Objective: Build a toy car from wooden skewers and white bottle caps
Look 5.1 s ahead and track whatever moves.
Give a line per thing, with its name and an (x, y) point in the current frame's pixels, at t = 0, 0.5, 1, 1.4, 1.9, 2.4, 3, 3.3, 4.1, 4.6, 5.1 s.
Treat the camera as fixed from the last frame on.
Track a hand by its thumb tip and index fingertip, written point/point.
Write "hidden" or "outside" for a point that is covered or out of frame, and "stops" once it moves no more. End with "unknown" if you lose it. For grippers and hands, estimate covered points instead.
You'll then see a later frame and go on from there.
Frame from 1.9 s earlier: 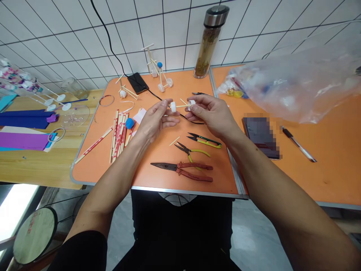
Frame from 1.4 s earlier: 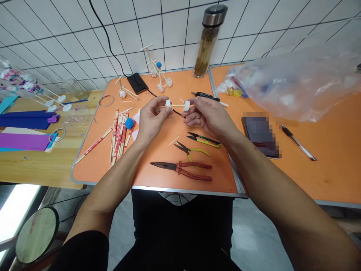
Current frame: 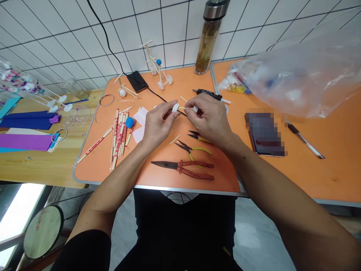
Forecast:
wooden axle with two white cap wheels: (184, 108) (181, 107) (180, 111) (181, 111) (181, 117) (181, 118) (180, 107) (181, 111) stops
left hand: (180, 112)/(179, 103) (180, 109)/(174, 103) (186, 114)/(180, 106) (180, 111)/(181, 107) (182, 117)/(185, 113) (182, 118)/(184, 113) (172, 109)/(170, 105) (174, 109)/(171, 108) (175, 109)/(170, 111) stops
right hand: (186, 109)/(186, 113) (182, 115)/(183, 99) (183, 112)/(180, 114) (182, 111)/(181, 116) (183, 116)/(183, 121) (182, 116)/(184, 122) (195, 89)/(182, 104) (187, 102)/(184, 106) (186, 103)/(186, 108) (188, 102)/(187, 106) (188, 99)/(188, 109)

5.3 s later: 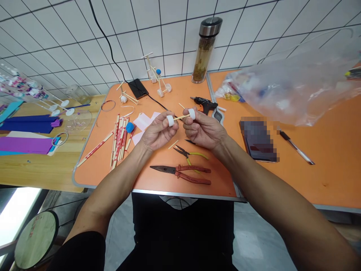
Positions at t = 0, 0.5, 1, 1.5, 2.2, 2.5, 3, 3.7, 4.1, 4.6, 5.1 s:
wooden axle with two white cap wheels: (181, 117) (180, 118) (179, 114) (170, 106) (138, 91) (134, 90) (140, 94) (149, 103) (163, 113) (173, 119) (177, 120)
plain wooden skewer: (183, 106) (183, 106) (183, 106) (183, 106) (183, 106) (183, 106) (175, 113) (149, 110) (161, 97) (175, 95) (176, 102)
left hand: (174, 116)/(171, 115) (173, 117)/(169, 119) (171, 112)/(174, 109) (168, 106)/(163, 104) (133, 92)/(133, 95) (132, 92)/(130, 93) (140, 93)/(136, 93) (149, 105)/(145, 105) (160, 116)/(160, 112) (173, 122)/(171, 115) (178, 125)/(174, 117)
right hand: (186, 106)/(185, 116) (186, 111)/(184, 114) (187, 108)/(183, 108) (190, 103)/(190, 103) (201, 106)/(195, 105) (196, 109)/(192, 110) (192, 112)/(191, 111) (167, 111)/(164, 113) (173, 96)/(178, 92) (173, 93)/(182, 92) (172, 100)/(179, 99)

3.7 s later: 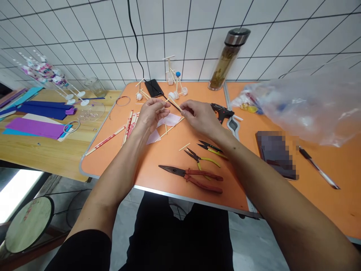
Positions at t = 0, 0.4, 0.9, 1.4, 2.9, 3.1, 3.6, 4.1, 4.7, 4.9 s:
wooden axle with two white cap wheels: (166, 102) (179, 113) (188, 120) (192, 122) (190, 132) stops
plain wooden skewer: (176, 105) (204, 86) (213, 88) (208, 97) (195, 114) stops
left hand: (165, 104)/(162, 103) (175, 116)/(176, 112) (188, 123)/(187, 117) (193, 127)/(189, 118) (186, 138)/(186, 134) stops
right hand: (183, 112)/(179, 113) (195, 96)/(200, 94) (194, 94)/(204, 94) (191, 101)/(199, 100) (182, 116)/(188, 115) (183, 116)/(188, 115) (183, 120)/(187, 117) (184, 119)/(188, 117) stops

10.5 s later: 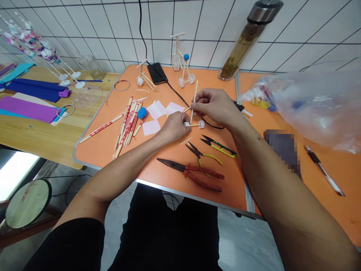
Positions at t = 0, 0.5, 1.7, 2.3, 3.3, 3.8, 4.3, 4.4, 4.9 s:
plain wooden skewer: (194, 103) (192, 104) (192, 104) (193, 103) (192, 103) (198, 100) (208, 77) (210, 66) (196, 47)
right hand: (188, 108)/(194, 106) (187, 111)/(193, 109) (188, 111)/(193, 109) (188, 111)/(194, 108) (191, 110)/(193, 107) (195, 107)/(195, 87) (214, 70)/(210, 58) (217, 58)/(210, 46) (204, 34)/(194, 25)

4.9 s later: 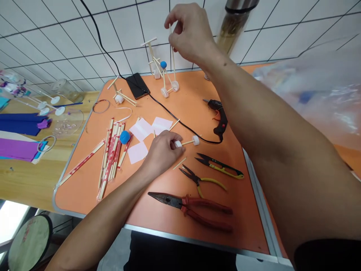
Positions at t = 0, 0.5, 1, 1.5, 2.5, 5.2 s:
plain wooden skewer: (173, 53) (170, 62) (171, 64) (170, 64) (168, 65) hidden
right hand: (178, 38)/(164, 30) (173, 48)/(160, 42) (173, 51)/(161, 46) (172, 56)/(160, 48) (166, 57)/(154, 48) unknown

